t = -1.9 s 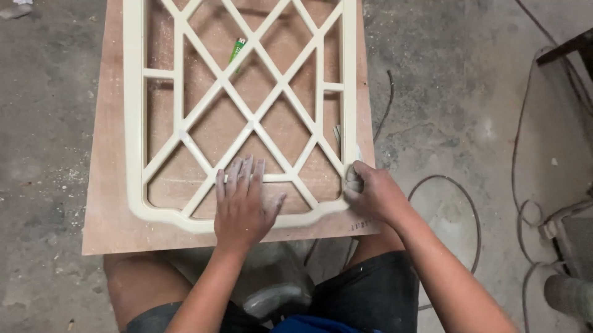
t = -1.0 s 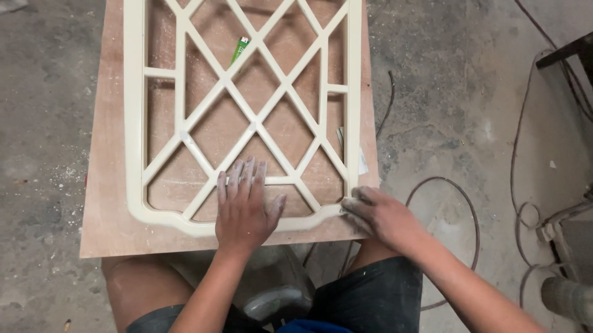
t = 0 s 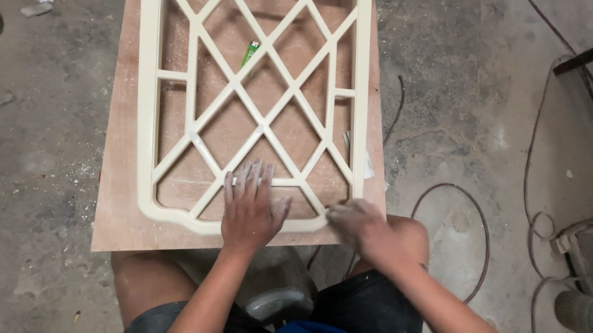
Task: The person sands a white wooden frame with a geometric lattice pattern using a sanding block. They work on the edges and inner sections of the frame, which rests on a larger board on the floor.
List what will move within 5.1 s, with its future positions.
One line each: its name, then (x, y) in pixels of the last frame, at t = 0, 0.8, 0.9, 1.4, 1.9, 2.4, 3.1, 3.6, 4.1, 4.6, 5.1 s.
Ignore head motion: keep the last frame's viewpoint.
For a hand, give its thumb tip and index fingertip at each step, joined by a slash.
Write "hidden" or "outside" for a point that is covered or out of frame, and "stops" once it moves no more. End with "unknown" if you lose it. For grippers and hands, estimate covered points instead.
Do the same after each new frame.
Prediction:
small folded piece of sandpaper: (333, 216) (307, 221) (317, 221) (297, 228) (313, 221) (324, 220) (287, 226) (266, 229) (276, 223) (267, 221) (266, 230)
left hand: (292, 199)/(272, 166) (283, 195)/(273, 168) (276, 199)/(275, 173) (261, 208)/(275, 191) (290, 234)/(291, 223) (290, 235)/(300, 223) (253, 239)/(248, 224) (225, 234)/(208, 223) (224, 235)/(198, 178) (226, 236)/(203, 179) (229, 243)/(197, 183)
right hand: (331, 224)/(324, 219) (307, 238)/(302, 228) (317, 235)/(314, 227) (299, 243)/(287, 232) (320, 236)/(311, 219) (322, 236)/(316, 221) (289, 242)/(277, 230) (286, 241)/(258, 230) (269, 229)/(271, 223) (261, 230)/(264, 224) (274, 238)/(258, 222)

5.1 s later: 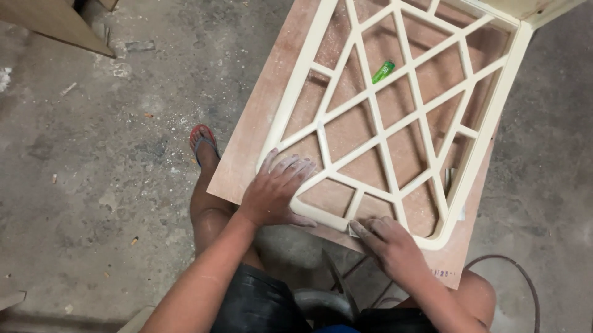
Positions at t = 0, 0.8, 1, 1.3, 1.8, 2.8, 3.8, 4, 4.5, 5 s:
small folded piece of sandpaper: (355, 229) (301, 205) (302, 203) (296, 206) (288, 192) (279, 179) (373, 236) (453, 239) (476, 267) (423, 242)
left hand: (319, 228)/(313, 166) (293, 217)/(268, 139) (290, 215)/(266, 138) (292, 212)/(268, 139) (288, 210)/(270, 140) (277, 200)/(272, 141) (301, 226)/(310, 198) (349, 271)/(354, 223) (389, 287)/(397, 240) (341, 242)/(337, 195)
right hand: (359, 240)/(351, 220) (302, 218)/(299, 199) (305, 216)/(295, 197) (296, 217)/(291, 202) (284, 203)/(283, 191) (277, 189)/(275, 177) (382, 247)/(369, 237) (466, 253)/(464, 234) (467, 268)/(467, 259) (421, 264)/(419, 242)

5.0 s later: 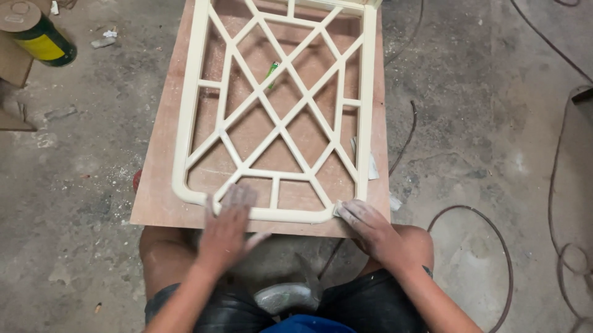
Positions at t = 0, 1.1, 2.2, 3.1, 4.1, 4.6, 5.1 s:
small folded piece of sandpaper: (340, 209) (266, 212) (213, 204) (183, 196) (182, 196) (190, 193) (207, 204)
left hand: (271, 233)/(255, 192) (217, 221)/(191, 157) (207, 229)/(176, 160) (196, 228)/(175, 166) (198, 221)/(170, 160) (199, 220)/(170, 161) (199, 227)/(176, 162)
right hand: (345, 229)/(336, 210) (265, 253)/(256, 212) (217, 256)/(213, 207) (190, 249)/(179, 201) (184, 243)/(171, 202) (193, 241)/(176, 200) (204, 255)/(194, 206)

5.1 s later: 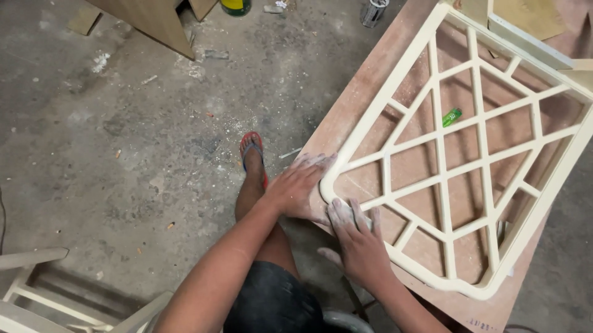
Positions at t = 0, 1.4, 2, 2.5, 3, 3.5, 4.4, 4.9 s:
small folded piece of sandpaper: (341, 210) (380, 243) (420, 266) (422, 276) (465, 330) outside (435, 278) (468, 282)
left hand: (330, 229)/(335, 160) (328, 227)/(333, 156) (325, 225)/(334, 158) (342, 250)/(358, 199) (413, 313)/(422, 257) outside (397, 287)/(444, 290) (424, 292)/(483, 296)
right hand: (316, 253)/(329, 206) (363, 283)/(373, 240) (394, 299)/(411, 261) (428, 308)/(413, 269) (476, 330)/(483, 317) outside (528, 266)/(536, 256) (520, 244)/(507, 236)

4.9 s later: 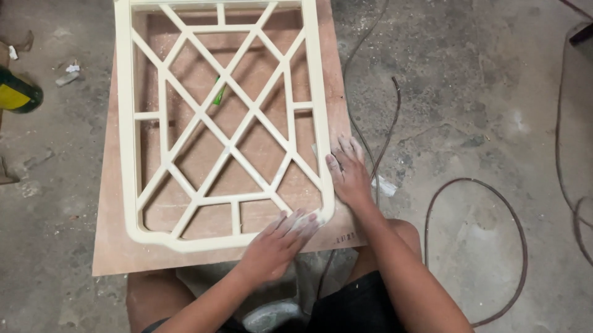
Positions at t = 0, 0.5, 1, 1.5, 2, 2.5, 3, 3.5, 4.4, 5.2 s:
small folded piece of sandpaper: (308, 220) (321, 214) (290, 218) (295, 229) (317, 218) (324, 218) (324, 207) (316, 222) (330, 205) (324, 217)
left hand: (285, 254)/(318, 225) (337, 252)/(336, 210) (281, 230)/(289, 213) (281, 250)/(308, 231) (304, 243)/(326, 220) (317, 238)/(330, 225) (324, 229)/(331, 218) (308, 246)/(325, 224) (318, 234)/(333, 215) (309, 248)/(331, 223)
right hand: (329, 157)/(330, 152) (332, 156)/(331, 145) (335, 153)/(336, 146) (334, 153)/(336, 145) (334, 155)/(334, 147) (338, 153)/(335, 149) (340, 152)/(337, 149) stops

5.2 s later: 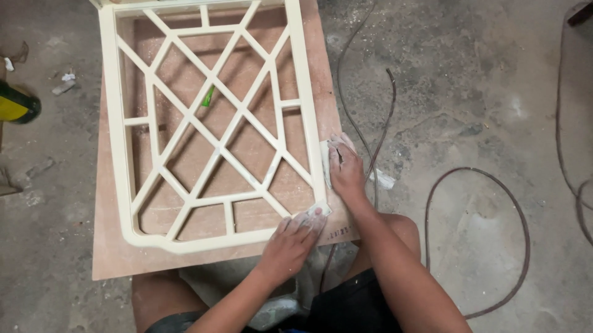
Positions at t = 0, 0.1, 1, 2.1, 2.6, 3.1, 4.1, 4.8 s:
small folded piece of sandpaper: (317, 212) (322, 205) (306, 213) (184, 250) (252, 223) (285, 211) (286, 220) (268, 212)
left hand: (303, 243)/(324, 218) (310, 235)/(328, 210) (289, 246)/(316, 220) (162, 294)/(190, 256) (246, 233)/(245, 215) (288, 211)/(278, 213) (285, 225)/(282, 223) (265, 214)/(263, 220)

